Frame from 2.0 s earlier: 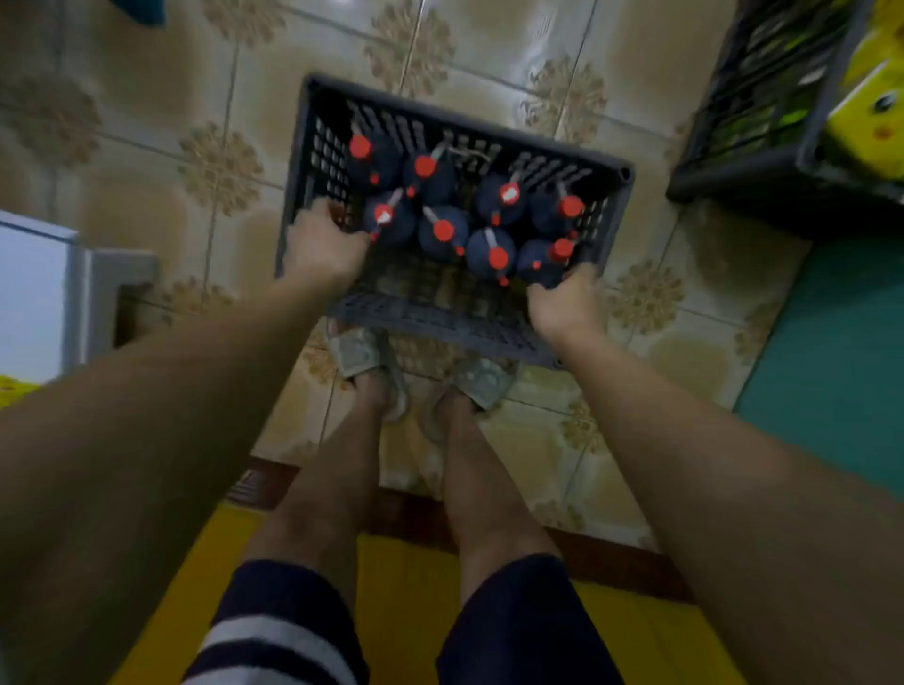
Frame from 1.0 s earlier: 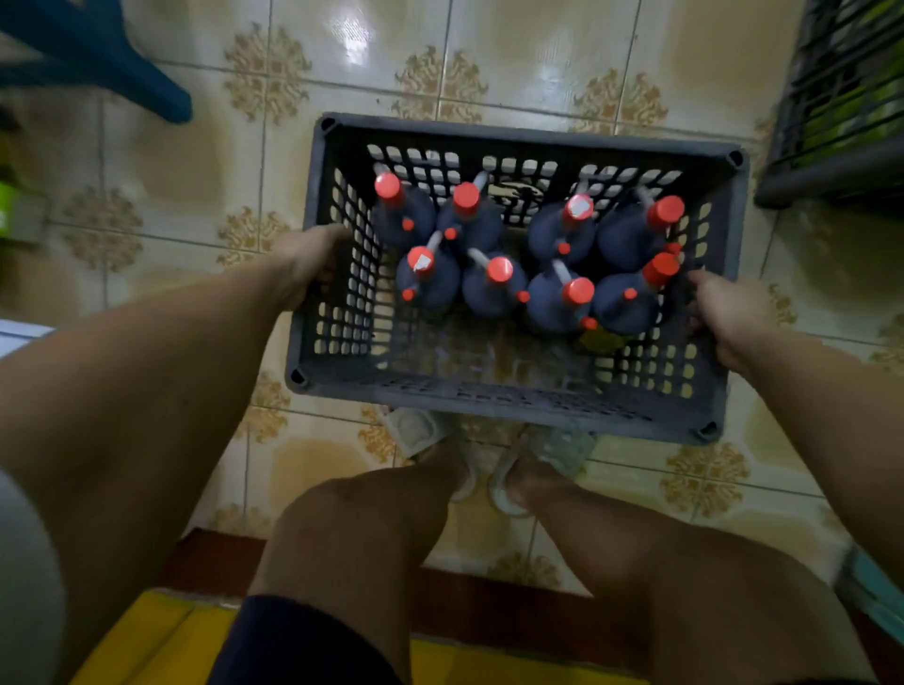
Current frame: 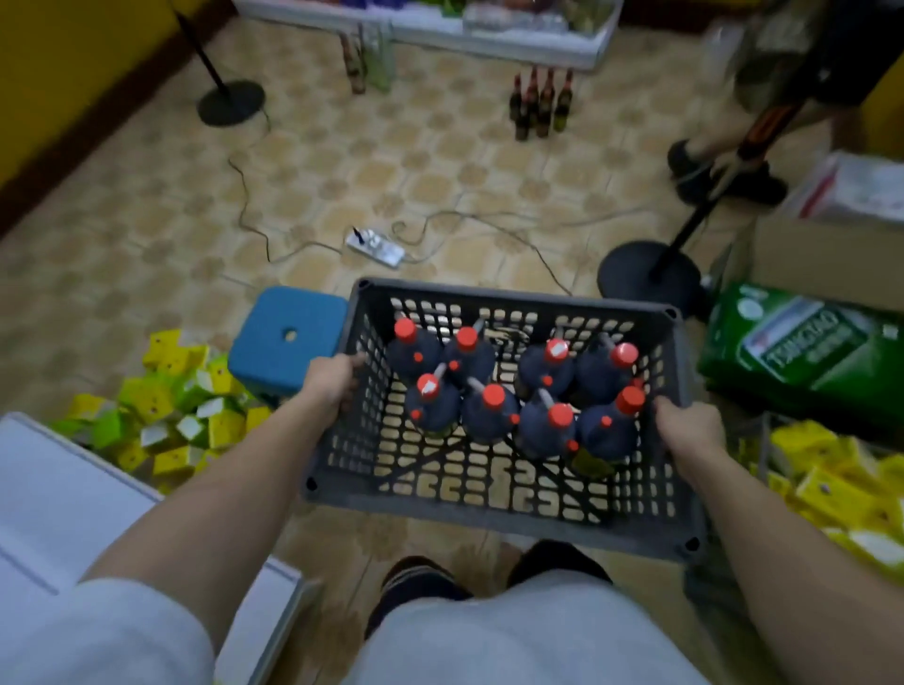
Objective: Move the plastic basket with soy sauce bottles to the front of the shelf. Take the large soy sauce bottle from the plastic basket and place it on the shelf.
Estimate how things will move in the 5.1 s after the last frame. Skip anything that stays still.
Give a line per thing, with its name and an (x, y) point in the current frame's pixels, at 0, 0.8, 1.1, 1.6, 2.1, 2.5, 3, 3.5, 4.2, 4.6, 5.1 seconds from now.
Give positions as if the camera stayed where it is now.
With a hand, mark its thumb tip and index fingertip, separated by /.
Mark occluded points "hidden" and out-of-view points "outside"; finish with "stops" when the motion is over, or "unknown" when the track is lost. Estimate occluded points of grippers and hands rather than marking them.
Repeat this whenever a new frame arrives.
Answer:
dark gray plastic basket: (506, 414) (459, 166) (464, 100) outside outside outside outside (465, 51) stops
large red-capped soy sauce bottle: (545, 427) (482, 139) (487, 70) outside outside outside outside (470, 34) (465, 31) (462, 18) (464, 32)
large red-capped soy sauce bottle: (489, 411) (446, 157) (453, 93) outside outside outside outside (458, 44) stops
large red-capped soy sauce bottle: (607, 428) (533, 170) (530, 100) outside outside outside outside (494, 58) stops
large soy sauce bottle with stickered cap: (545, 369) (489, 140) (490, 78) outside outside outside outside (481, 47) stops
large soy sauce bottle with stickered cap: (432, 403) (406, 170) (416, 111) outside outside outside outside (442, 49) stops
large red-capped soy sauce bottle: (469, 354) (432, 133) (438, 76) outside outside outside outside (457, 38) stops
left hand: (361, 357)/(352, 370) (352, 126)/(346, 127) (364, 63)/(366, 62) outside outside outside outside (426, 26)/(423, 25) (423, 27)/(420, 31) (421, 11)/(418, 6) (451, 29)/(451, 28)
right hand: (652, 392)/(664, 411) (558, 118)/(570, 141) (549, 46)/(557, 71) outside outside outside outside (500, 36)/(505, 48) (493, 32)/(495, 41) (482, 7)/(485, 6) (468, 37)/(472, 40)

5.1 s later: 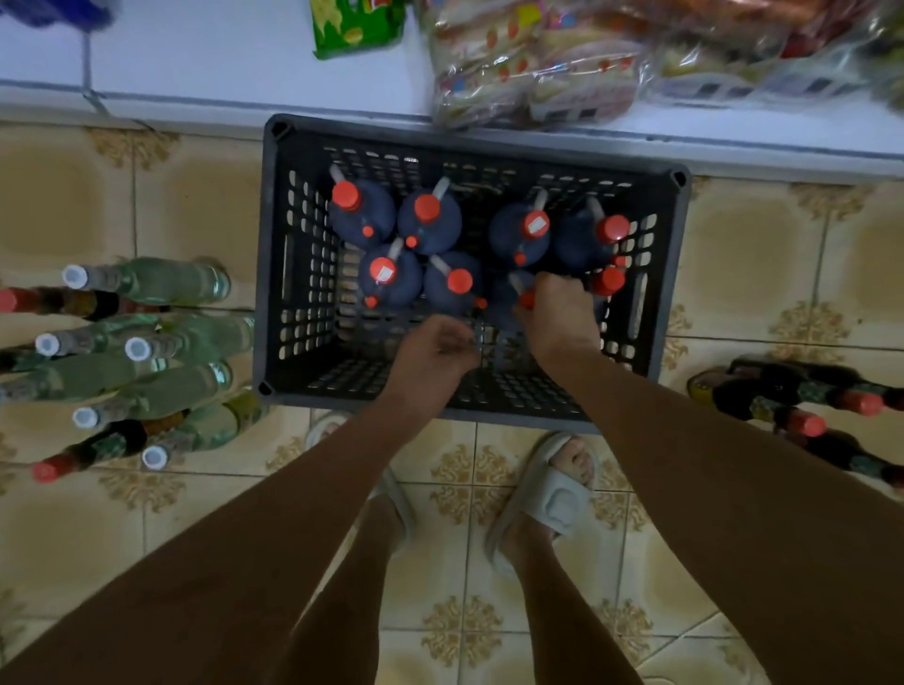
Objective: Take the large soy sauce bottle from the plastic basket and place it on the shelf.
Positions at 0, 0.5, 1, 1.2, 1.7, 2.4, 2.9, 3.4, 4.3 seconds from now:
large red-capped soy sauce bottle: (514, 299) (540, 347) (448, 343) (400, 334) (374, 334) (380, 338) (329, 380) hidden hidden
large red-capped soy sauce bottle: (453, 282) (453, 282) (453, 282) (450, 288) (482, 296) (491, 306) (529, 357) hidden hidden
left hand: (477, 356)/(471, 340) (537, 364)/(526, 362) (458, 373)/(435, 382) (416, 358)/(413, 358) (399, 358)/(397, 355) (403, 362)/(398, 359) (368, 399)/(353, 403) unknown
right hand: (529, 304)/(536, 294) (549, 344)/(531, 321) (472, 239)/(474, 257) (433, 264)/(451, 248) (486, 312)/(472, 295) (496, 319)/(487, 328) (554, 369)/(542, 364) unknown

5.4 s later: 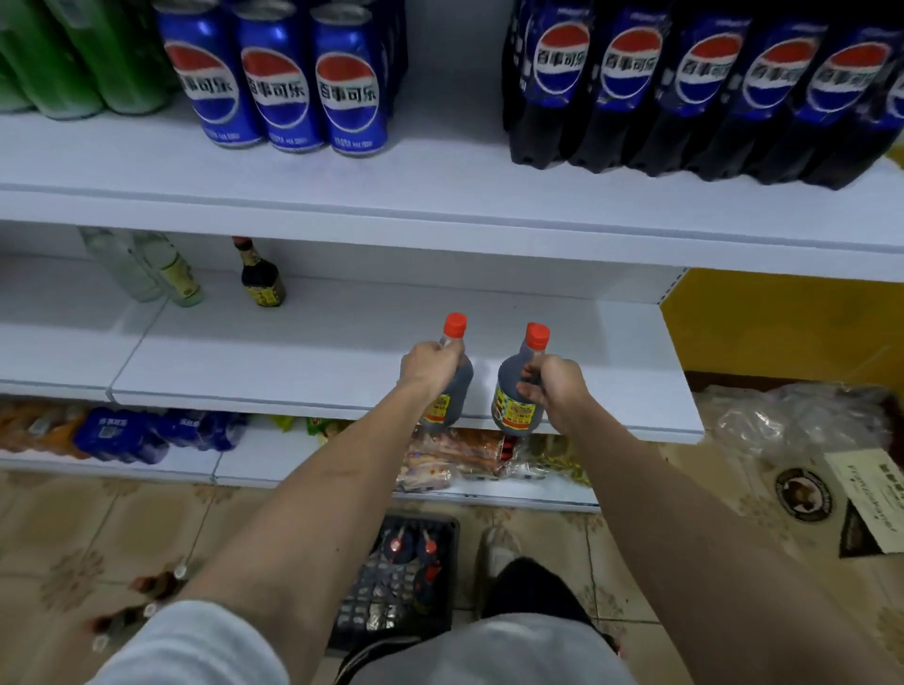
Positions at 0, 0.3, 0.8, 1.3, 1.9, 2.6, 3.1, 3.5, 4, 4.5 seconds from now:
large red-capped soy sauce bottle: (445, 381) (458, 351) (461, 347) (461, 340) (464, 304) (460, 286) (460, 282) (461, 291) (461, 291) hidden
large red-capped soy sauce bottle: (521, 388) (515, 354) (513, 349) (513, 337) (513, 301) (517, 286) (518, 283) (522, 287) (522, 287) hidden
left hand: (460, 337)/(460, 364) (466, 325)/(462, 333) (467, 350)/(453, 335) (479, 359)/(444, 323) (478, 323)/(446, 287) (478, 308)/(446, 272) (477, 304)/(445, 267) (448, 333)/(415, 308) (357, 494)/(361, 498) (400, 598)/(397, 601)
right hand: (528, 368)/(525, 368) (524, 348)/(520, 338) (509, 341)/(527, 343) (487, 349)/(524, 323) (489, 316)/(519, 290) (495, 304)/(525, 275) (497, 299)/(528, 270) (497, 359)/(516, 343) (422, 555)/(421, 567) (431, 609)/(430, 612)

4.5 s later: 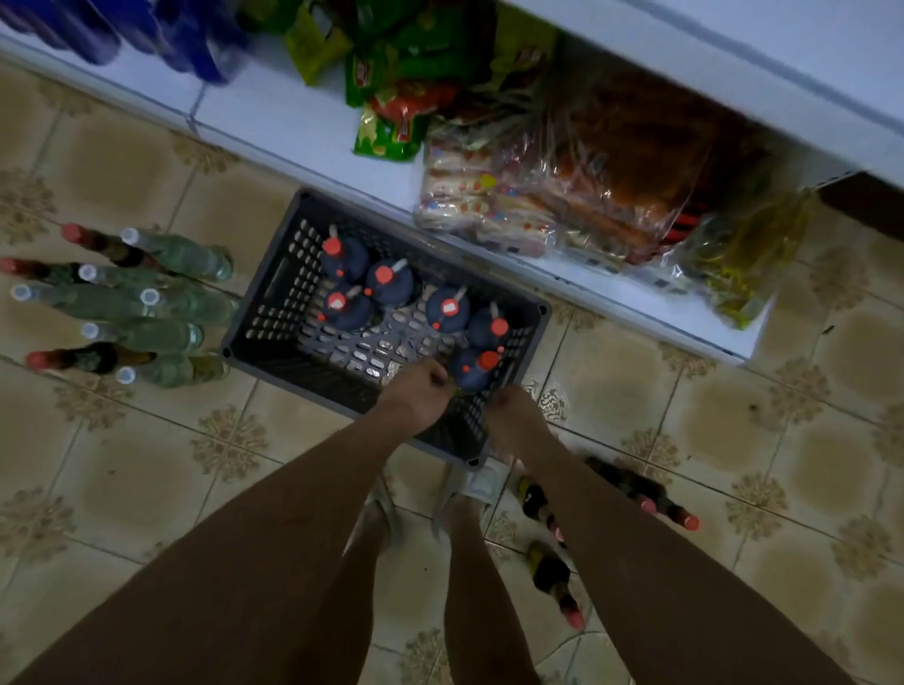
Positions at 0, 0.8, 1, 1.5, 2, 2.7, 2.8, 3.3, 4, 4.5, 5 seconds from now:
large red-capped soy sauce bottle: (475, 369) (464, 374) (461, 374) (446, 359) (415, 356) (399, 351) (399, 350) (393, 348) (432, 261) (694, 29) outside
large soy sauce bottle with stickered cap: (448, 309) (448, 309) (448, 309) (448, 309) (448, 309) (441, 315) (439, 321) (443, 325) (534, 267) (814, 123) outside
left hand: (449, 384)/(443, 385) (452, 417)/(449, 404) (456, 423)/(448, 405) (463, 378)/(458, 391) (426, 366)/(426, 383) (406, 360)/(412, 371) (404, 363)/(412, 368) (398, 350)/(408, 364) (443, 241)/(454, 269) outside unknown
right hand: (490, 412)/(487, 416) (478, 366)/(474, 358) (463, 375)/(473, 374) (454, 356)/(460, 365) (474, 317)/(460, 282) (469, 339)/(461, 298) (462, 341)/(462, 307) (430, 325)/(441, 336) (539, 241)/(521, 276) outside/(869, 136) outside

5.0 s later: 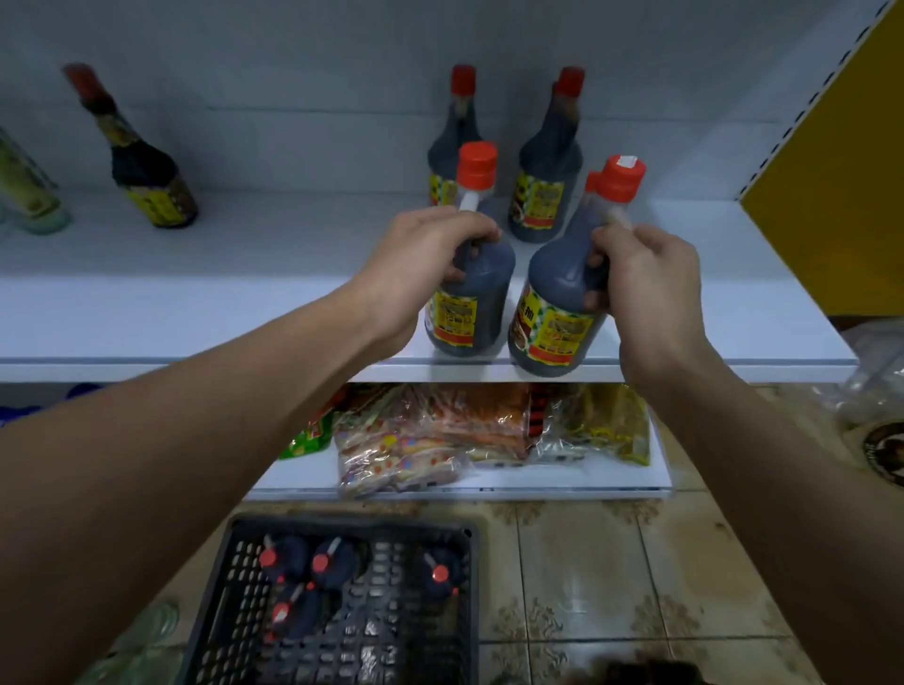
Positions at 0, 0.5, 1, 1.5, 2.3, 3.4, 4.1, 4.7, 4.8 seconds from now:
large red-capped soy sauce bottle: (470, 275) (489, 250) (485, 251) (490, 246) (462, 239) (453, 233) (463, 250) stops
large soy sauce bottle with stickered cap: (565, 287) (627, 255) (625, 253) (625, 249) (565, 219) (557, 219) (547, 226) (547, 226) hidden
left hand: (493, 226)/(499, 241) (512, 221)/(527, 212) (524, 247)/(481, 203) (544, 251)/(495, 196) (503, 238)/(460, 186) (489, 238)/(444, 187) (345, 388)/(330, 367) (284, 651)/(271, 641) (280, 651)/(264, 639)
right hand: (596, 236)/(596, 259) (642, 217)/(640, 232) (610, 260)/(658, 239) (589, 271)/(652, 222) (538, 235)/(584, 200) (529, 243)/(583, 200) (455, 400)/(453, 396) (396, 593)/(394, 598) (372, 606)/(372, 609)

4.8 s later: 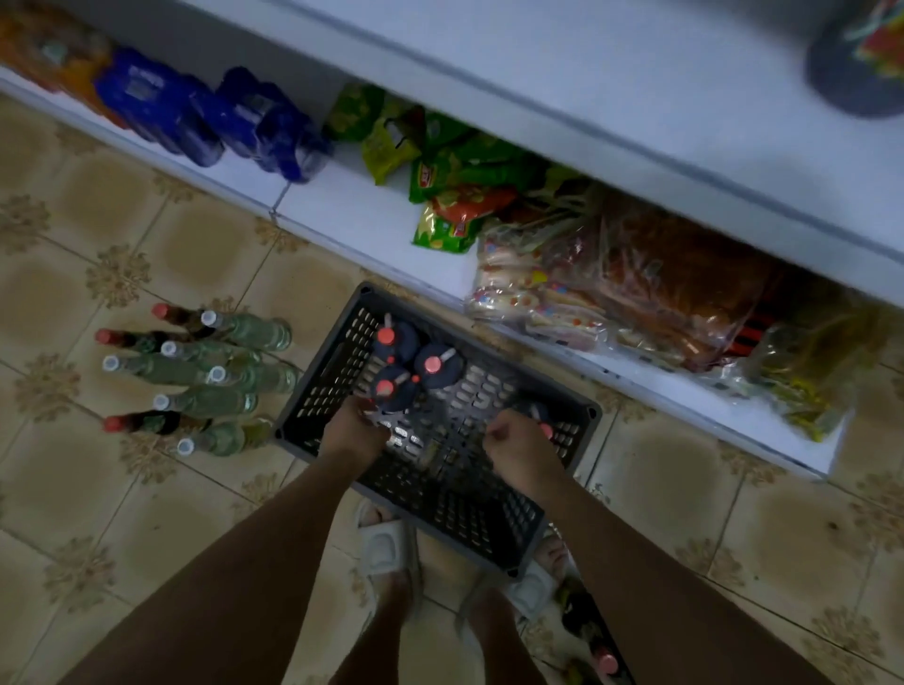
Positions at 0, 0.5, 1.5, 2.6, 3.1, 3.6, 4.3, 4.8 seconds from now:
large soy sauce bottle with stickered cap: (394, 388) (391, 388) (390, 408) (389, 427) (402, 428) (481, 387) (809, 310) outside
large red-capped soy sauce bottle: (439, 364) (433, 365) (475, 403) (475, 425) (484, 434) (551, 416) outside outside
left hand: (388, 430)/(374, 410) (384, 408)/(374, 378) (379, 436)/(392, 416) (396, 450)/(399, 451) (403, 430)/(406, 437) (484, 374)/(481, 406) outside unknown
right hand: (485, 438)/(484, 441) (443, 383)/(441, 343) (471, 412)/(476, 416) (462, 447)/(462, 444) (481, 447)/(481, 449) (571, 431)/(560, 440) outside unknown

